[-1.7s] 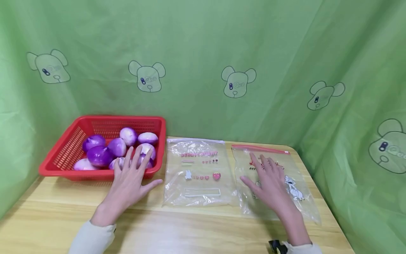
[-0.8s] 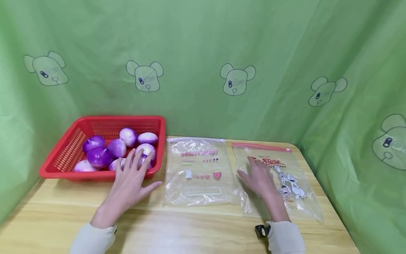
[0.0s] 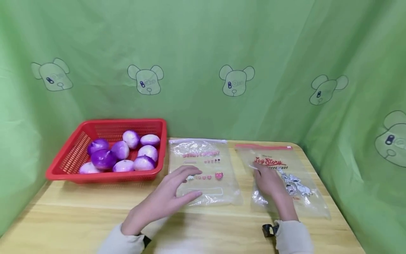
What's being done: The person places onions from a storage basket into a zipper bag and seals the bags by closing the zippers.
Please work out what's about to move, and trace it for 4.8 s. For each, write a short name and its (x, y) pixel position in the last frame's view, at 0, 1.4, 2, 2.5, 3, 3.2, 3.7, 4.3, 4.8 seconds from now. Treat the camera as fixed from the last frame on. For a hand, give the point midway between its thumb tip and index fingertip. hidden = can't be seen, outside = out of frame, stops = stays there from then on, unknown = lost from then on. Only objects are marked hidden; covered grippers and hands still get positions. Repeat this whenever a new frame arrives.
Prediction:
Toy Story zipper bag with red zipper: (280, 179) (222, 182) (234, 189) (237, 191) (241, 192) (236, 197) (234, 200) (224, 183) (221, 164)
left hand: (211, 182) (193, 161) (205, 180) (209, 184) (213, 181) (211, 178) (203, 174) (209, 180) (203, 176)
right hand: (262, 164) (220, 180) (225, 197) (209, 175) (214, 176) (211, 180) (210, 185) (222, 178) (250, 152)

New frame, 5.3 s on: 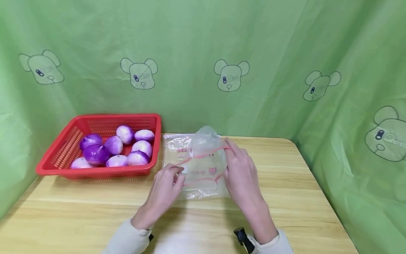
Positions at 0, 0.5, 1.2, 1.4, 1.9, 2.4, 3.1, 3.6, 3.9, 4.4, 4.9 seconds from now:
purple and white onion: (138, 159) (138, 159) (138, 159) (138, 159) (138, 159) (138, 159) (139, 158) (140, 157) (139, 155) (140, 148) (145, 143)
left hand: (193, 169) (194, 171) (191, 173) (189, 168) (166, 152) (151, 150) (150, 153) (150, 151) (149, 148) (148, 142) (153, 141)
right hand: (236, 150) (229, 156) (216, 168) (218, 160) (217, 155) (216, 156) (216, 156) (217, 155) (217, 154) (219, 151) (218, 149)

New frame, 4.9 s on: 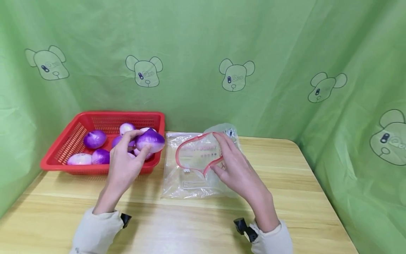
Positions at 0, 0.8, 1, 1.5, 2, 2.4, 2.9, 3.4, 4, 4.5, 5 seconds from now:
purple and white onion: (150, 141) (175, 153) (177, 156) (180, 159) hidden hidden hidden hidden hidden hidden hidden
left hand: (158, 139) (183, 151) (186, 154) (189, 156) (190, 156) (190, 157) (185, 154) (181, 151) (165, 144) (161, 141) (156, 147)

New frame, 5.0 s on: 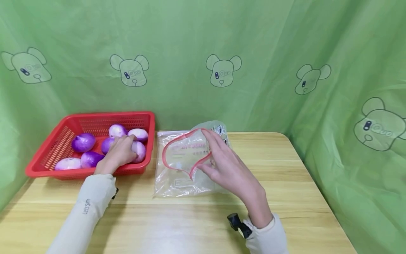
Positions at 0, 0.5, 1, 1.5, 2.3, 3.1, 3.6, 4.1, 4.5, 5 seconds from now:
pale purple and white onion: (137, 151) (136, 152) (131, 143) (132, 136) (137, 137) (152, 141) (161, 145) (168, 150) (169, 152) (180, 155)
left hand: (147, 147) (146, 146) (144, 140) (146, 131) (151, 133) (168, 138) (173, 143) (183, 150) stops

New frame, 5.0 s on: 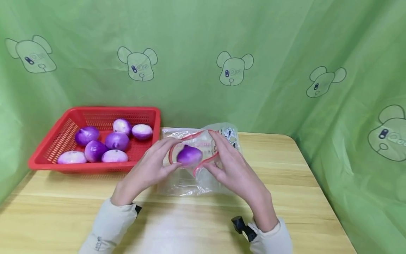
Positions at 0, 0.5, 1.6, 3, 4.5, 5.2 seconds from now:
dark purple onion with white base: (115, 157) (115, 157) hidden (120, 156) (137, 154) (133, 143)
left hand: (192, 152) (191, 152) (145, 142) (133, 156) (148, 150) (147, 141)

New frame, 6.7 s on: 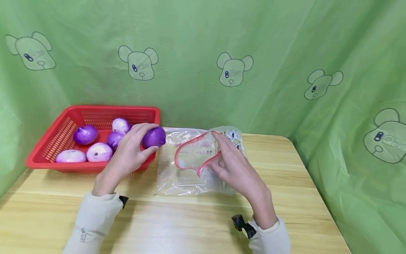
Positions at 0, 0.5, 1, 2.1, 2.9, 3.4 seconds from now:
dark purple onion with white base: (154, 138) (162, 141) (170, 146) (188, 160) (202, 160) (205, 155)
left hand: (169, 137) (179, 141) (185, 145) (202, 158) (201, 170) (200, 168)

